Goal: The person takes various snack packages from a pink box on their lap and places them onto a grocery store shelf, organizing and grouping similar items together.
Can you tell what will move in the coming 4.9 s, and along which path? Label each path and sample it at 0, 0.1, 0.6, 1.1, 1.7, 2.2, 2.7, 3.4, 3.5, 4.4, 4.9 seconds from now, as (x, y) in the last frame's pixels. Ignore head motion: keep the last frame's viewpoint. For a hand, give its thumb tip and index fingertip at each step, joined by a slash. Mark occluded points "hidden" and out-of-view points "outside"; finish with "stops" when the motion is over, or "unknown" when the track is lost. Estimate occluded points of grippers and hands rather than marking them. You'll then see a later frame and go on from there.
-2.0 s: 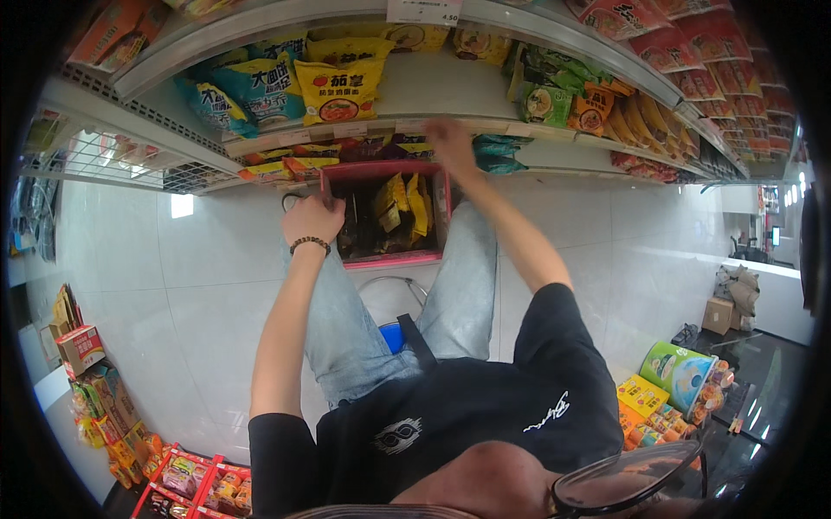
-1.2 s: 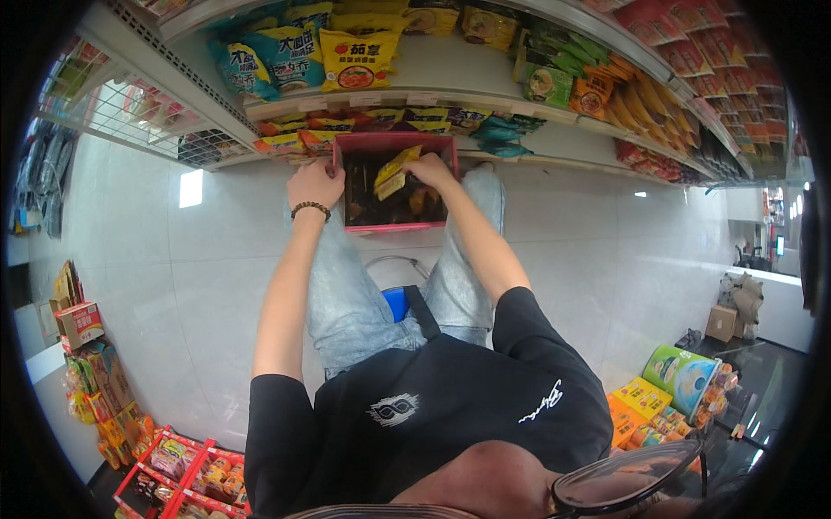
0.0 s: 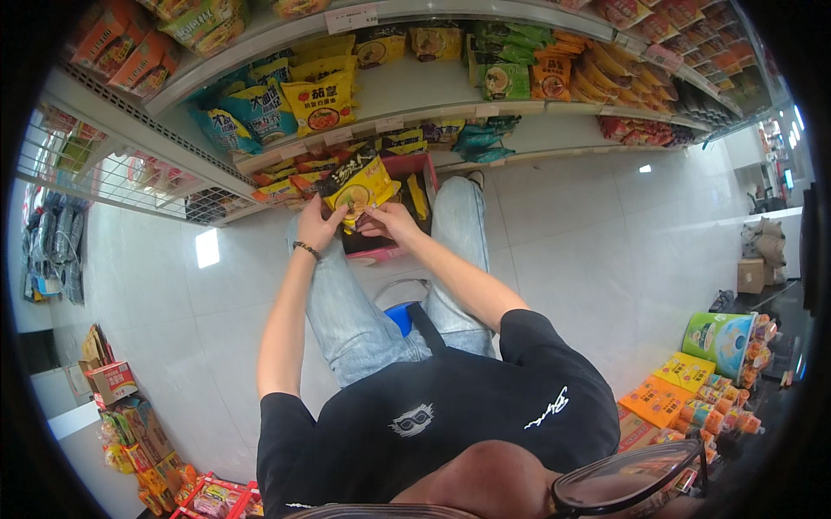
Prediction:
yellow and black noodle packet: (356, 186) (358, 183) (400, 101) (405, 64) (381, 63) stops
yellow and black noodle packet: hidden hidden (381, 208) (381, 208) (381, 208) (381, 208) (381, 208) (385, 214) (382, 214) (395, 121) (435, 61)
left hand: (345, 206)/(334, 192) (345, 205)/(333, 191) (328, 223)/(311, 209) (333, 204)/(329, 207) (326, 212)/(322, 215) stops
right hand: (369, 205)/(364, 215) (370, 203)/(365, 211) (404, 126)/(398, 129) (409, 85)/(408, 88) (381, 74)/(374, 80) (375, 70)/(371, 75) (382, 149)/(376, 158) (393, 228)/(404, 216) (392, 221)/(402, 217) (425, 113)/(423, 96) (460, 52)/(448, 36)

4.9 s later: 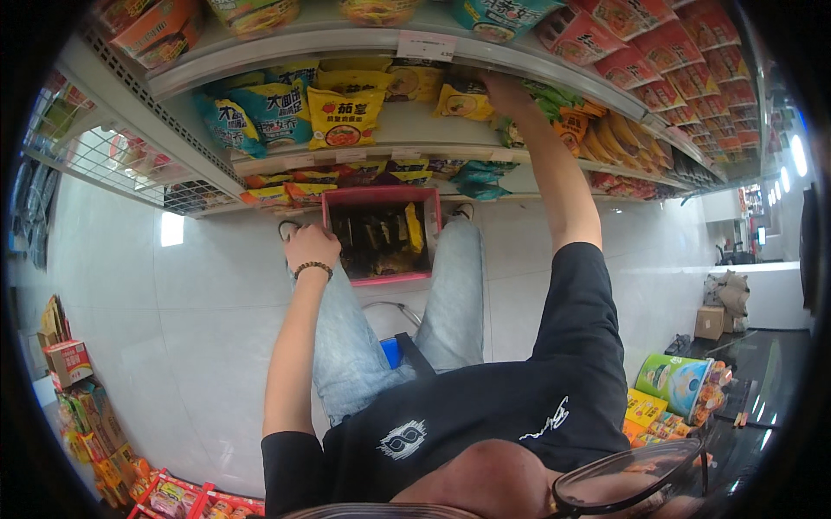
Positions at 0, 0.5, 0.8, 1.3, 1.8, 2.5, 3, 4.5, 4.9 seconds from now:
yellow and black noodle packet: (413, 228) (413, 228) (413, 228) (412, 223) (411, 218) (374, 219) (358, 234) (431, 141) (420, 92)
left hand: (327, 233)/(320, 236) (328, 234)/(323, 236) (327, 234)/(322, 237) (327, 234)/(322, 235) (326, 233)/(320, 236) (337, 241)/(324, 230) (325, 247)/(321, 202) (316, 228)/(306, 211) (320, 223)/(312, 212)
right hand: (491, 92)/(481, 73) (486, 68)/(486, 59) (468, 82)/(471, 68) (396, 225)/(406, 208) (407, 233)/(413, 226) (395, 234)/(391, 215) (379, 249)/(368, 237) (434, 159)/(429, 150) (425, 104)/(418, 102)

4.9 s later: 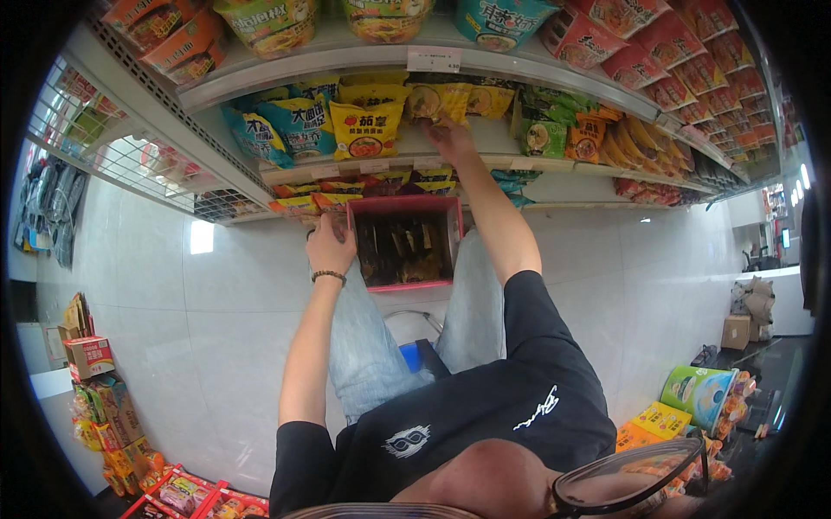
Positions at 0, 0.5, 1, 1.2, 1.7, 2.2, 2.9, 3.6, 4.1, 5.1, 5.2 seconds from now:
yellow and black noodle packet: hidden hidden hidden hidden (376, 250) (394, 231) (390, 234) (385, 219) (463, 162) (482, 114) (489, 111)
left hand: (344, 229)/(336, 219) (348, 229)/(341, 219) (349, 227)/(342, 221) (349, 228)/(343, 224) (350, 228)/(340, 223) (357, 238)/(348, 208) (373, 237)/(358, 235) (367, 230)/(353, 229) (365, 232)/(351, 216) (365, 233)/(357, 222) (369, 230)/(361, 221)
right hand: (444, 115)/(438, 113) (430, 115)/(430, 127) (394, 225)/(394, 232) (366, 260)/(383, 254) (378, 256)/(377, 251) (428, 234)/(415, 221) (430, 204)/(422, 204) (396, 230)/(389, 233) (468, 176)/(461, 175) (473, 121)/(478, 125) (483, 127)/(486, 132)

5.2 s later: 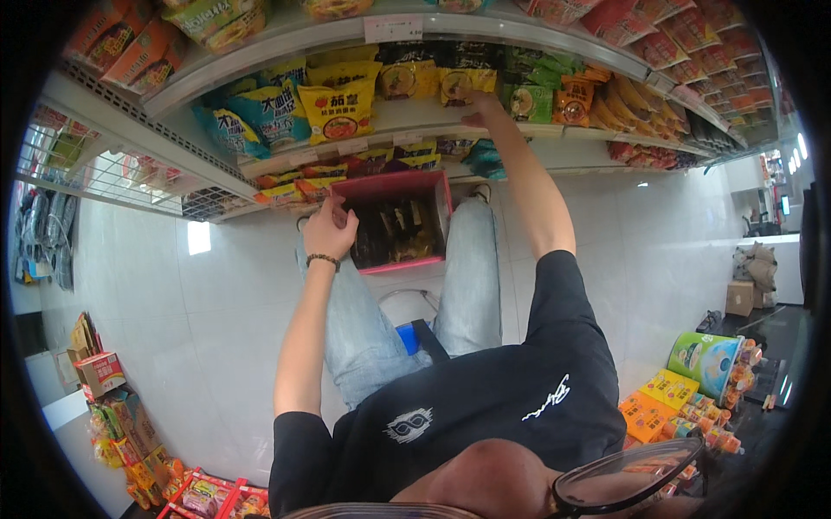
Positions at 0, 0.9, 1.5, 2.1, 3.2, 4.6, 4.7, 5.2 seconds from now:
yellow and black noodle packet: hidden (404, 217) (407, 217) (399, 218) (371, 190) (414, 90) stops
left hand: (351, 213)/(343, 205) (336, 217)/(332, 216) (334, 214)/(332, 215) (353, 215)/(343, 204) (347, 209)/(337, 203) (348, 210)/(341, 203) (344, 211)/(342, 211) (322, 212)/(327, 217)
right hand: (464, 97)/(468, 103) (399, 232)/(404, 227) (404, 225)/(409, 222) (430, 200)/(425, 195) (390, 201)/(377, 212) (424, 104)/(417, 106) (422, 108)/(418, 109) (396, 209)/(404, 207)

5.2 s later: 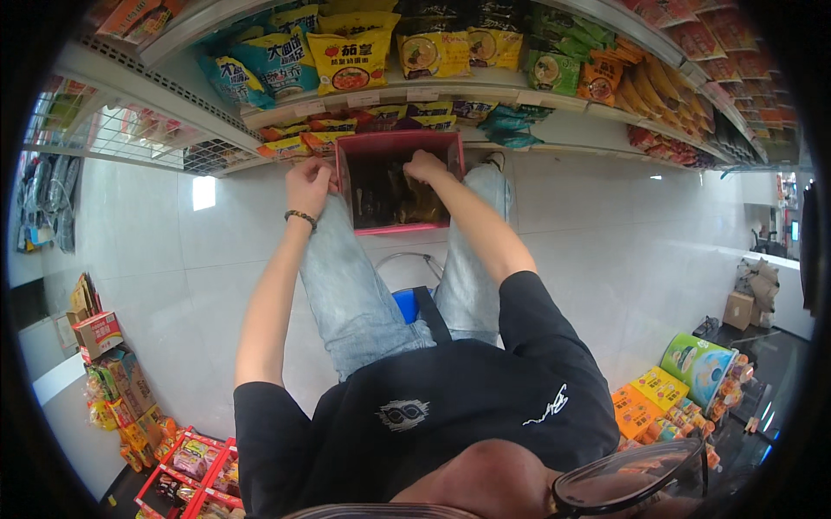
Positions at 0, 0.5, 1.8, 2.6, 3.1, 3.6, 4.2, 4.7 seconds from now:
yellow and black noodle packet: hidden (407, 183) (387, 180) (402, 166) (404, 165) (496, 63) stops
left hand: (326, 165)/(332, 170) (334, 170)/(330, 176) (371, 178)/(350, 164) (389, 187)/(374, 183) (390, 185)/(378, 174) (392, 190)/(377, 167) (397, 192)/(385, 174) (393, 212)/(379, 201)
right hand: (406, 168)/(415, 167) (409, 194)/(411, 191) (420, 146)/(410, 148) (408, 179)/(400, 195) (412, 177)/(406, 189) (497, 71)/(488, 81) (496, 68)/(492, 89) (443, 171)/(448, 174)

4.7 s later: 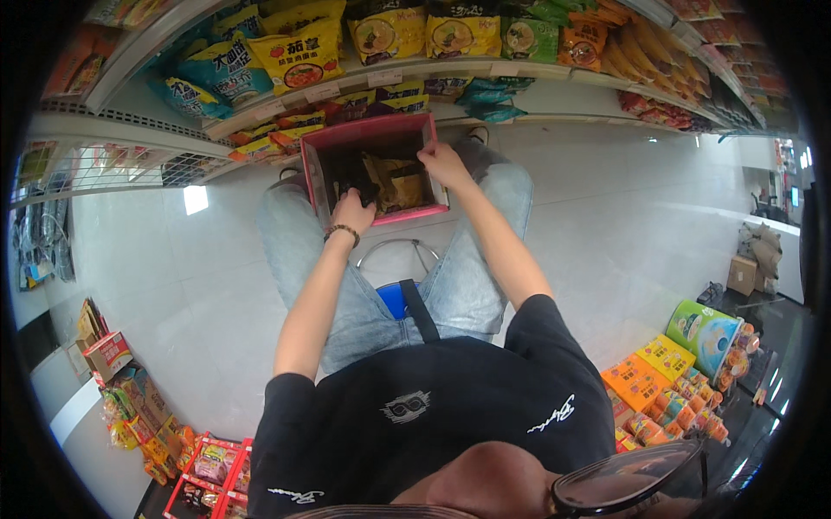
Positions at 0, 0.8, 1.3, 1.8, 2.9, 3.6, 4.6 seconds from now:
yellow and black noodle packet: hidden (358, 185) (374, 176) (377, 170) (365, 187) (396, 96) (380, 32)
left hand: (370, 203)/(355, 192) (373, 195)/(348, 191) (371, 188)/(367, 169) (357, 210)/(364, 175) (350, 191)/(346, 177) (295, 184)/(312, 166) (308, 184)/(327, 166)
right hand: (417, 154)/(423, 156) (421, 139)/(431, 137) (408, 141)/(413, 146) (411, 167)/(408, 151) (386, 190)/(394, 185) (420, 115)/(414, 112) (398, 9)/(384, 19)

